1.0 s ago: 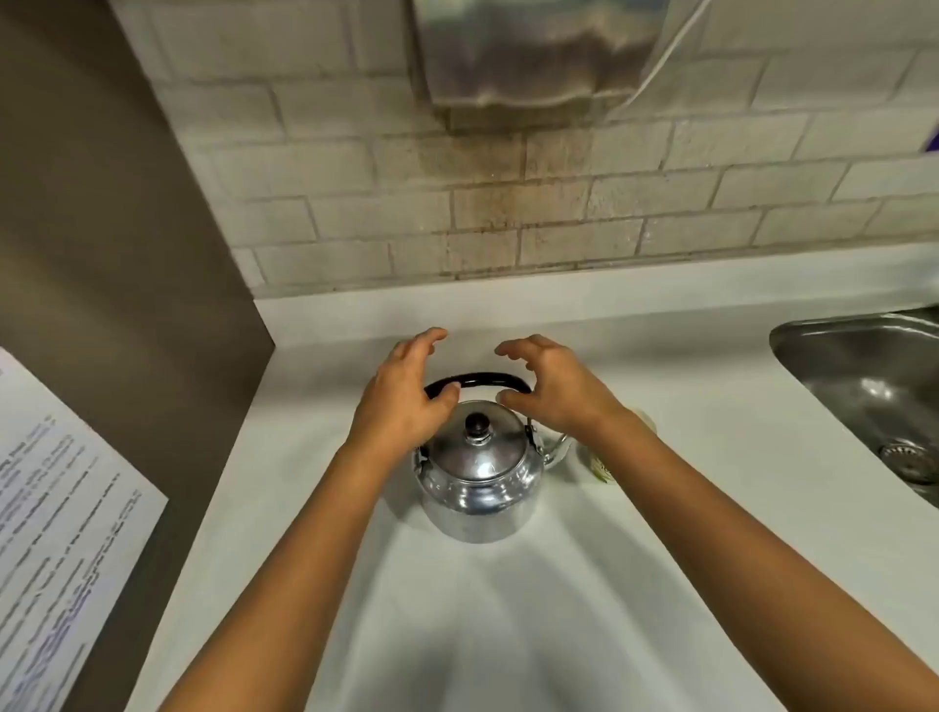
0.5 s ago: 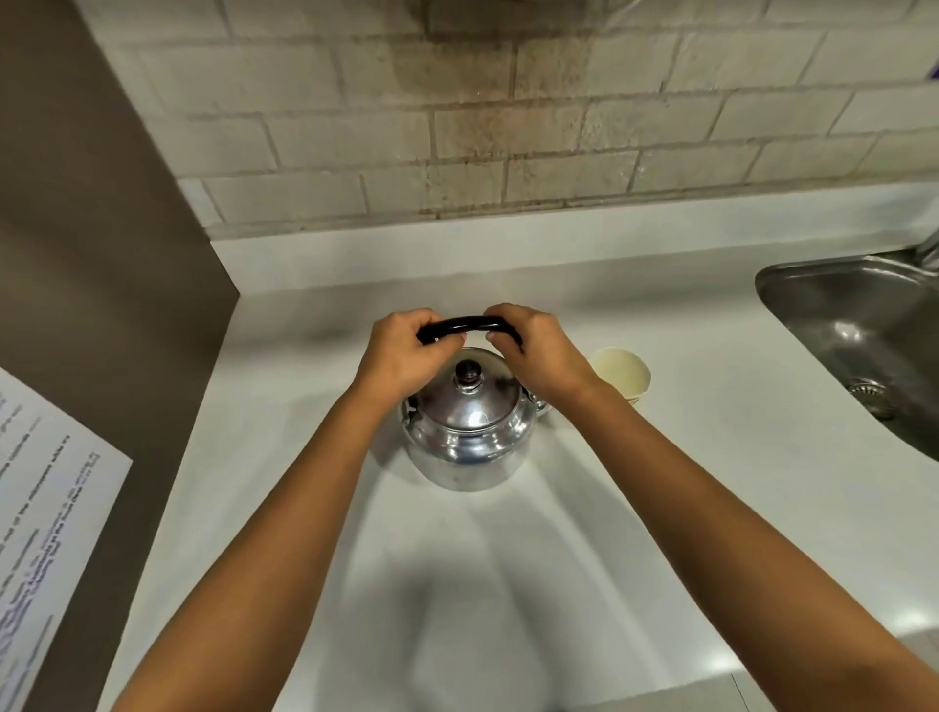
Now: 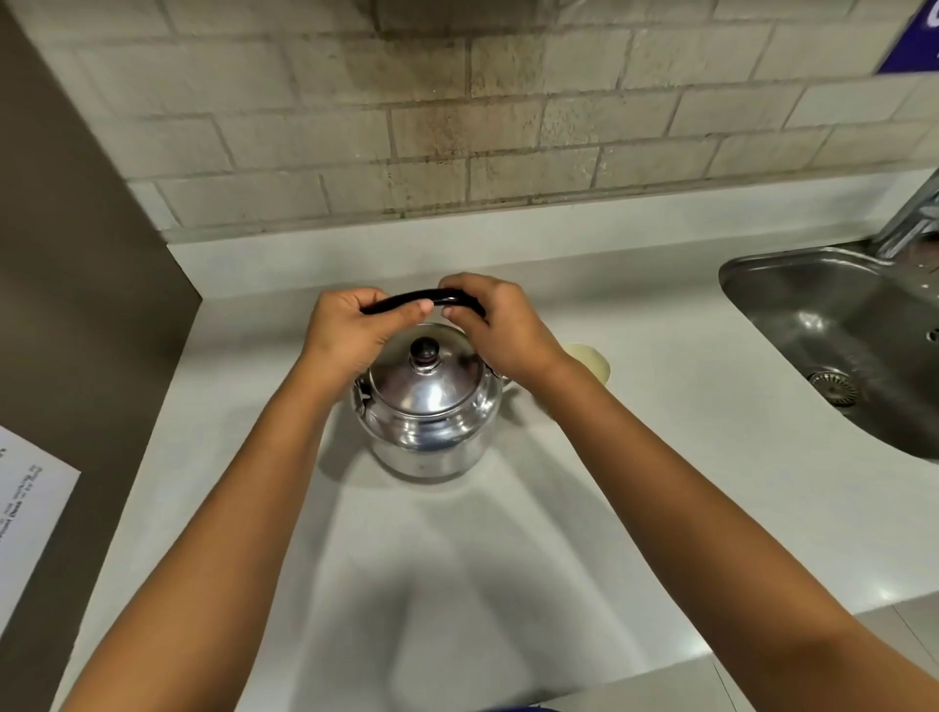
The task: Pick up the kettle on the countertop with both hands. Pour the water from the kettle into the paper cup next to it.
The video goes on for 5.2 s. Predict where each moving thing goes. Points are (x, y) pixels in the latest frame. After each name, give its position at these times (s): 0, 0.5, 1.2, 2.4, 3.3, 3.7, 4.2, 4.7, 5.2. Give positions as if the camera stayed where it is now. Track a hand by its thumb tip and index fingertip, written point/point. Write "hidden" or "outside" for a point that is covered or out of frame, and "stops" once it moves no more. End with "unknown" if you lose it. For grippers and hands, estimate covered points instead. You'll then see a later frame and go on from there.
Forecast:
silver kettle with black handle: (427, 396) (452, 372) (487, 367) (491, 356) (492, 350) stops
left hand: (428, 302)/(404, 315) (464, 263)/(444, 277) (551, 282)/(515, 293) (585, 275)/(549, 277) (591, 273)/(555, 271) (592, 272)/(554, 270) (595, 269)/(556, 265) stops
right hand: (446, 310)/(435, 290) (481, 333)/(494, 280) (484, 415)/(524, 357) (486, 397)/(515, 345) (483, 391)/(510, 341) stops

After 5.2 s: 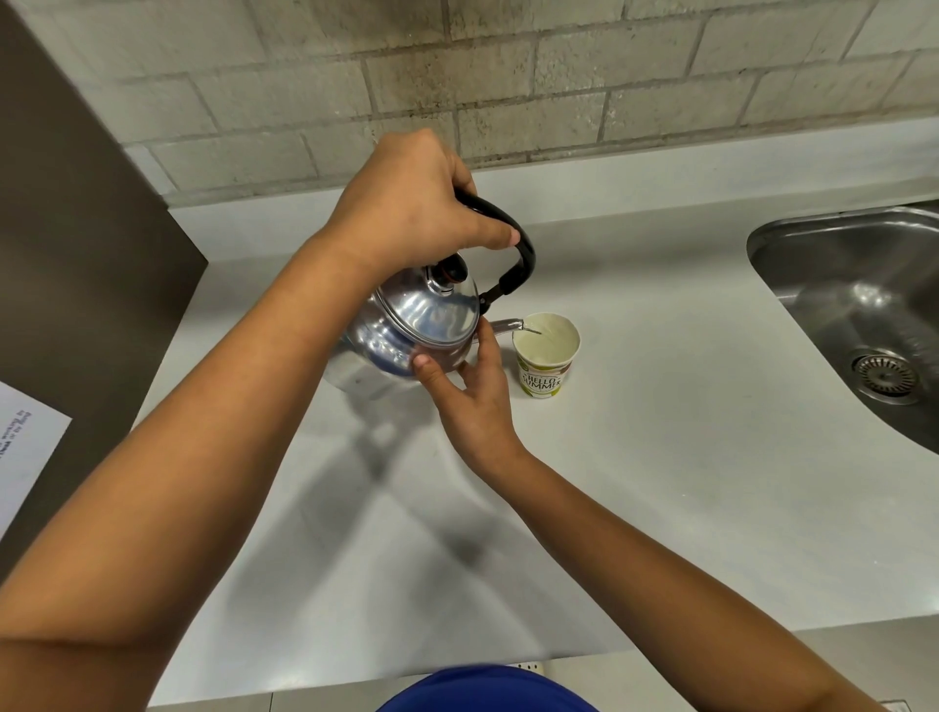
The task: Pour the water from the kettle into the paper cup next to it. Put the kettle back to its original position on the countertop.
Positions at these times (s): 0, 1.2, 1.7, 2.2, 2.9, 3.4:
silver kettle with black handle: (417, 314) (398, 331) (382, 349) (371, 373) (380, 383) (378, 383)
left hand: (527, 232)/(486, 225) (443, 226)/(410, 238) (391, 240)/(368, 253) (365, 281)/(343, 291) (372, 294)/(355, 304) (366, 295)/(352, 306)
right hand: (414, 356)/(459, 305) (412, 373)/(465, 318) (425, 260)/(409, 231) (407, 286)/(381, 268) (412, 304)/(389, 278) (406, 306)/(387, 278)

